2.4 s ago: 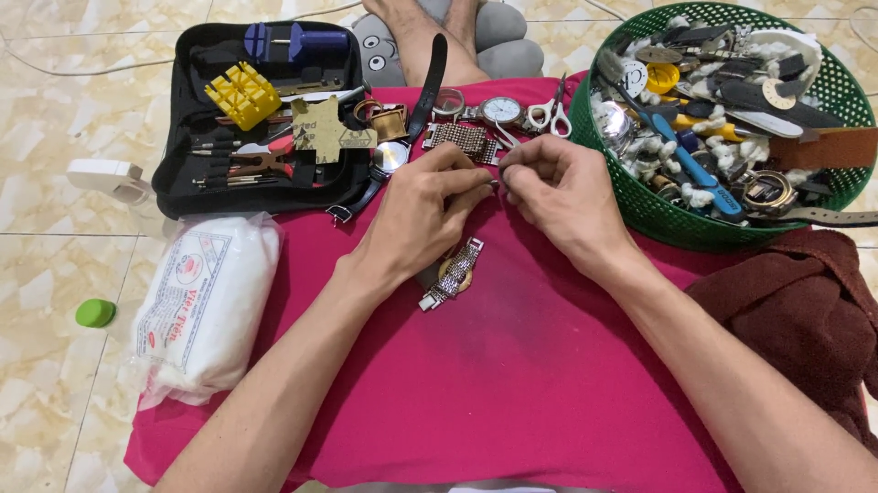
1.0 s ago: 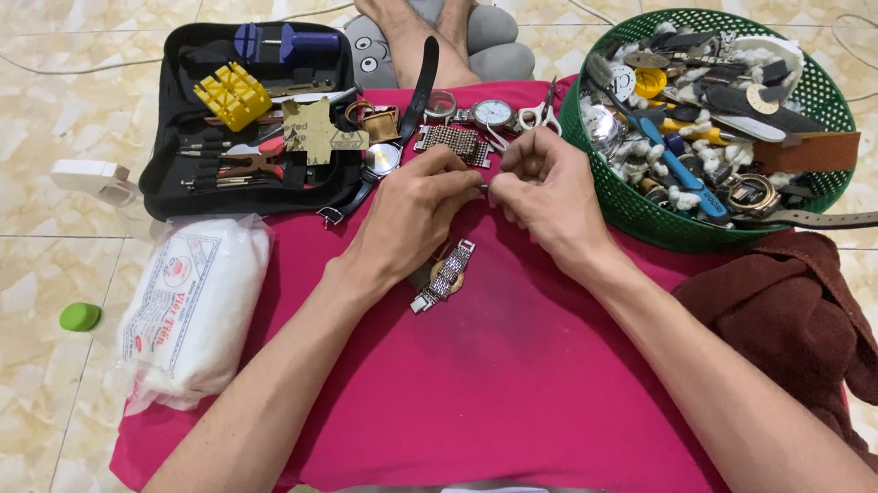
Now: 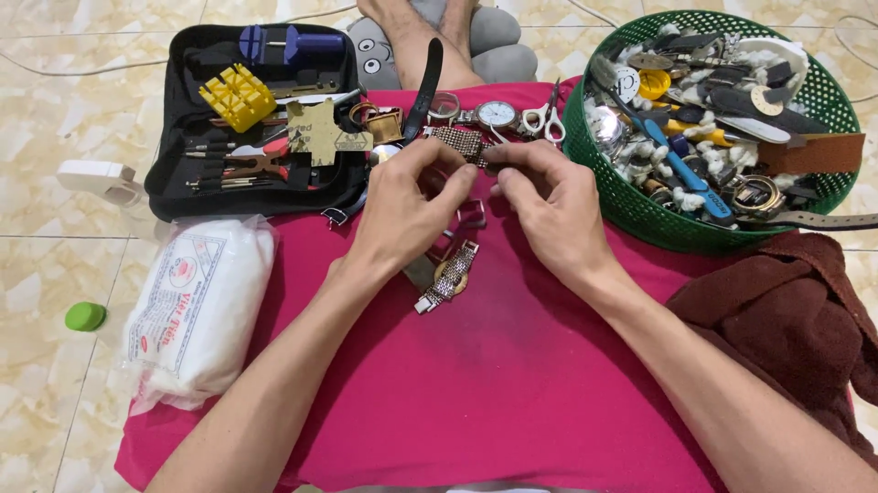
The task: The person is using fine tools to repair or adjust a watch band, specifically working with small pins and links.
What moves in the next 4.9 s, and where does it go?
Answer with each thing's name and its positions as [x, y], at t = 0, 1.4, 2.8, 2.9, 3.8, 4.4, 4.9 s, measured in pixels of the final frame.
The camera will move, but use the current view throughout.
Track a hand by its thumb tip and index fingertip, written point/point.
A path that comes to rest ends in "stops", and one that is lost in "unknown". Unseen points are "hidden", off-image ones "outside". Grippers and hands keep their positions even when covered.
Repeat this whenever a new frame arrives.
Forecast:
small white-handled scissors: [546, 116] [548, 117] hidden hidden [481, 171] [491, 178] [491, 192]
left hand: [469, 177]/[469, 171] [448, 179]/[473, 169] [475, 187]/[483, 188] [474, 182]/[483, 189] [469, 184]/[476, 202] [447, 187]/[477, 171] [439, 173]/[451, 156]
right hand: [510, 178]/[488, 159] [493, 180]/[509, 146] [526, 170]/[509, 164] [522, 164]/[498, 168] [483, 204]/[489, 161] [497, 202]/[485, 151] [498, 203]/[483, 171]

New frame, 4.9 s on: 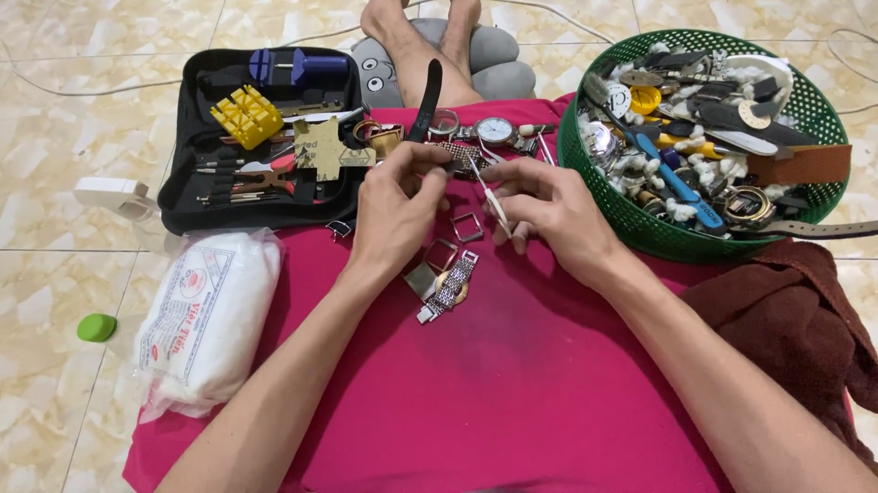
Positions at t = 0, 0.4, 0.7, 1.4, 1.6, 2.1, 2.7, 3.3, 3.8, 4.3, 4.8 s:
small white-handled scissors: [490, 197] [483, 199] [481, 197] [479, 194] [479, 192] [488, 191] [522, 151] hidden hidden hidden hidden
square silver watch bezel: [466, 227] [466, 227] [466, 227] [466, 227] [466, 227] [466, 227] [466, 227] [468, 228] [472, 221] [472, 206] [469, 203]
left hand: [439, 178]/[450, 162] [435, 174]/[446, 154] [435, 174]/[444, 155] [432, 172]/[443, 152] [431, 172]/[442, 151] [431, 170]/[442, 150] [444, 187]/[462, 165] [456, 216]/[473, 205] [464, 240]/[478, 207] [472, 211]/[480, 186] [472, 217]/[471, 166]
right hand: [496, 208]/[481, 176] [490, 212]/[478, 181] [491, 213]/[477, 183] [492, 212]/[474, 182] [493, 215]/[473, 182] [502, 210]/[484, 173] [530, 199]/[521, 154] [496, 188]/[500, 189] [496, 189]/[482, 180] [510, 182]/[487, 168] [504, 186]/[488, 169]

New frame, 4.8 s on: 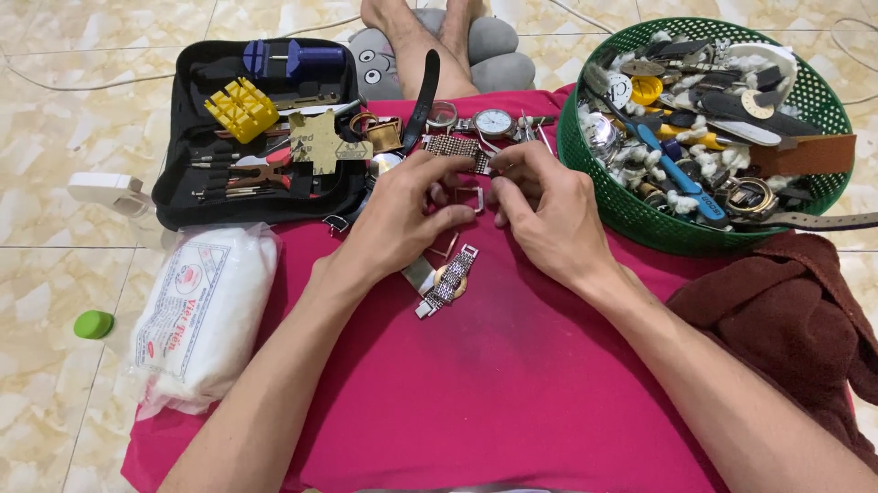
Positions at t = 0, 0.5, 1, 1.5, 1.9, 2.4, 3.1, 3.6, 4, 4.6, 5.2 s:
square silver watch bezel: [469, 200] [466, 190] [473, 195] [467, 191] [464, 182] stops
left hand: [472, 214]/[472, 162] [474, 203]/[468, 145] [473, 219]/[479, 169] [475, 213]/[481, 162] [467, 196]/[470, 150] stops
right hand: [505, 183]/[489, 166] [494, 193]/[479, 179] [495, 192]/[479, 179] [488, 201]/[478, 185] [486, 196]/[482, 191] [486, 191]/[488, 200] [492, 196]/[487, 203] [497, 193]/[488, 202] [492, 201]/[487, 210] [495, 188]/[493, 202] [493, 193]/[491, 205]

